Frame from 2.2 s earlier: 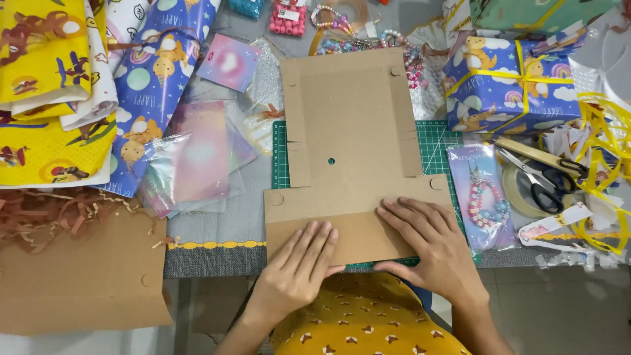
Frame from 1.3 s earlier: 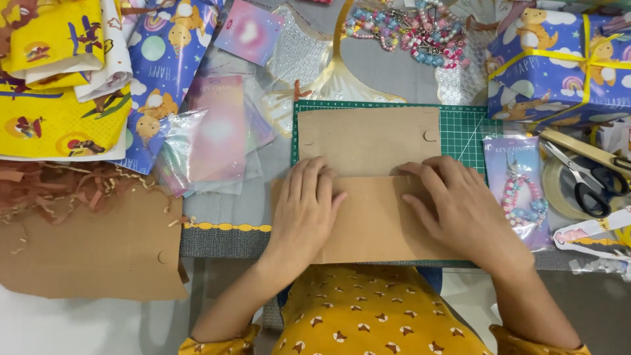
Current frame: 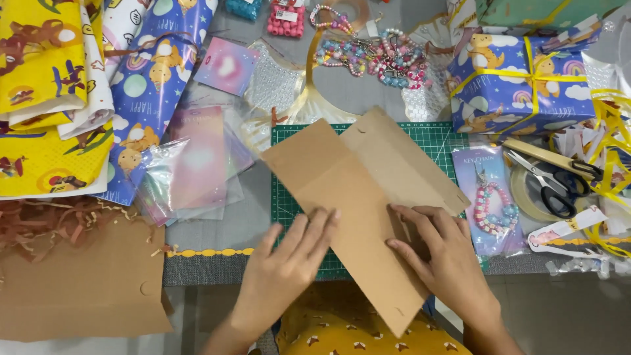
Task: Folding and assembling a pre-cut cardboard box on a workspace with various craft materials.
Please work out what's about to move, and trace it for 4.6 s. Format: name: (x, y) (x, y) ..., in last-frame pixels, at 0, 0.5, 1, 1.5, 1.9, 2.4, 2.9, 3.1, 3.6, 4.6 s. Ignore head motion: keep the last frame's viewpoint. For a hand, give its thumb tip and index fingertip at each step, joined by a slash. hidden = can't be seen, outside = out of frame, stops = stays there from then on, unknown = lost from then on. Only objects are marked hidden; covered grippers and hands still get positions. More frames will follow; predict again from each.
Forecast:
pre-cut brown cardboard box blank: (367, 212) (348, 212) (341, 207) (339, 204) (334, 204) (342, 206) (326, 207) stops
left hand: (314, 235)/(334, 212) (351, 228)/(341, 180) (376, 248)/(352, 175) (377, 247)/(349, 177) (370, 270)/(377, 235) (342, 268)/(330, 277) (159, 314)/(193, 286) (373, 315)/(379, 291) (417, 267)/(421, 242) (415, 266)/(416, 243)
right hand: (393, 243)/(395, 207) (361, 293)/(355, 248) (372, 295)/(381, 209) (358, 206)/(372, 139) (363, 277)/(371, 213) (422, 237)/(425, 213) (427, 252)/(438, 218) (416, 277)/(428, 230) (448, 261)/(448, 228) (417, 284)/(456, 248)

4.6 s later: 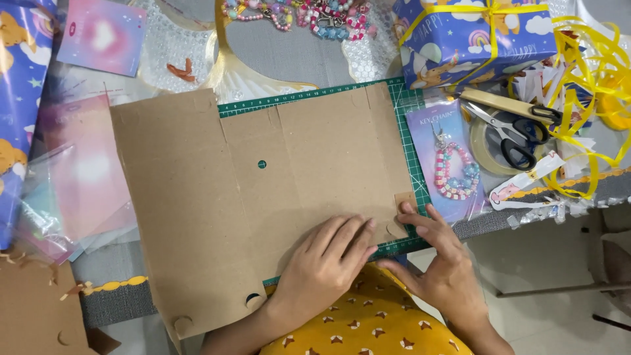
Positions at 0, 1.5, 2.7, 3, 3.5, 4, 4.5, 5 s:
pre-cut brown cardboard box blank: (264, 197) (257, 197) (287, 190) (288, 185) (287, 188) (276, 185) (267, 193) (259, 193)
left hand: (374, 249)/(373, 224) (313, 279)/(298, 244) (341, 287)/(314, 235) (331, 298)/(300, 243) (288, 320)/(251, 257) (215, 284)/(167, 268) (239, 277)/(254, 253) (278, 287)/(236, 256)
right hand: (380, 264)/(415, 225) (389, 217)/(388, 202) (340, 249)/(326, 242) (340, 248)/(323, 243) (339, 252)/(321, 245) (329, 271)/(323, 242) (328, 270)/(327, 241) (317, 274)/(295, 264)

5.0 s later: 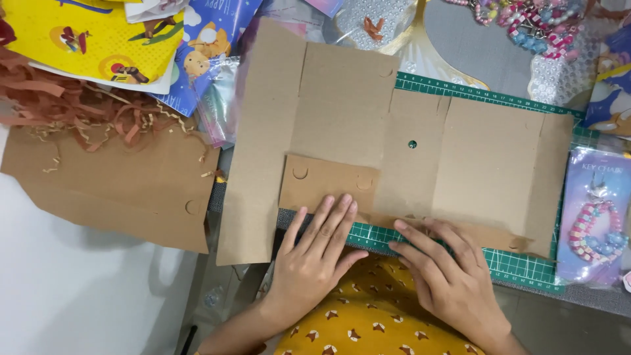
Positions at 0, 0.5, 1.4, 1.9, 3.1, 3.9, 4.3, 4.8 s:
pre-cut brown cardboard box blank: (392, 161) (391, 166) (430, 178) (427, 177) (408, 181) (399, 181) stops
left hand: (370, 252)/(354, 206) (368, 258)/(360, 217) (263, 233)/(264, 219) (334, 182)/(315, 130) (439, 273)/(437, 198) (448, 249)/(450, 167) (452, 281)/(454, 171) (455, 281)/(458, 175)
right hand: (408, 259)/(396, 239) (395, 261)/(377, 241) (390, 232)/(384, 200) (389, 236)/(363, 206) (377, 250)/(370, 200) (552, 240)/(551, 218) (547, 210)/(542, 196) (503, 188)/(519, 138)

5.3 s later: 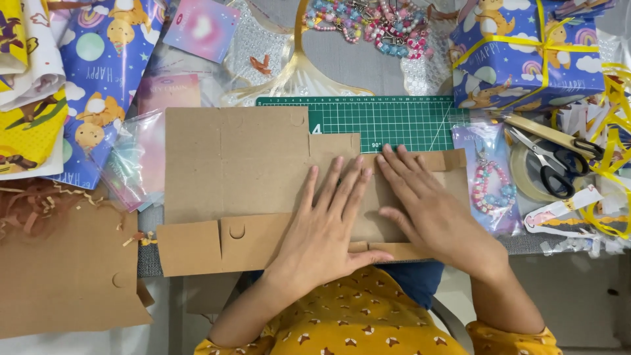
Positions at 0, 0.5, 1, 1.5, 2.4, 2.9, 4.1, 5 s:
left hand: (395, 259)/(368, 168) (398, 256)/(371, 166) (396, 253)/(369, 165) (395, 254)/(370, 167) (379, 206)/(347, 147) (356, 177)/(341, 137) (370, 191)/(334, 142) (282, 156)/(261, 82)
right hand: (380, 212)/(378, 157) (413, 216)/(430, 149) (454, 186)/(447, 161) (470, 179)/(477, 146) (433, 202)/(430, 157) (434, 198)/(432, 156) (367, 210)/(371, 162) (370, 208)/(366, 166)

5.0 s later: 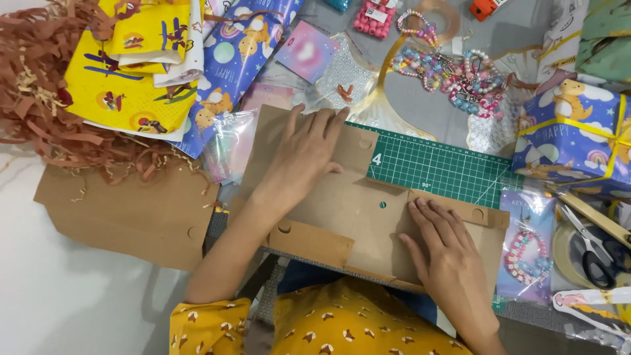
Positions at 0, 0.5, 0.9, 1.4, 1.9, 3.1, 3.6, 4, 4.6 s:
pre-cut brown cardboard box blank: (367, 209) (363, 216) (363, 218) (363, 215) (362, 218) (361, 222) (371, 222) (394, 224) (398, 238)
left hand: (339, 171)/(343, 109) (370, 242)/(338, 177) (386, 242)/(348, 169) (321, 187)/(304, 158) (283, 132)/(293, 94) (341, 298)/(320, 229) (395, 287)/(394, 290) (387, 266)/(413, 264) (350, 254)/(386, 257)
right hand: (404, 239)/(412, 203) (405, 235)/(410, 203) (404, 234)/(409, 206) (406, 234)/(410, 204) (405, 233)/(410, 206) (434, 248)/(437, 207) (483, 203)/(480, 204) (515, 247)/(522, 230) (492, 223)/(481, 188)

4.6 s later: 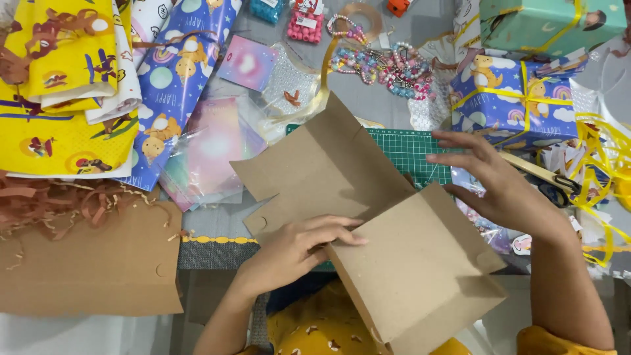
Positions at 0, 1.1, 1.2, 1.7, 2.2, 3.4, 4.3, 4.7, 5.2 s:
pre-cut brown cardboard box blank: (370, 222) (332, 164) (330, 163) (333, 167) (337, 166) (332, 170) stops
left hand: (329, 249)/(363, 242) (296, 201)/(271, 197) (296, 198)/(267, 192) (298, 201)/(262, 189) (309, 199)/(268, 176) (351, 219)/(320, 171) (355, 220)/(310, 168) (350, 214)/(312, 168) (366, 240)/(299, 168)
right hand: (447, 188)/(430, 159) (408, 195)/(401, 189) (404, 194)/(396, 183) (403, 173)/(412, 142) (398, 162)/(407, 108) (316, 156)/(309, 122) (275, 126)/(279, 102) (274, 123)/(270, 112) (326, 222)/(309, 179)

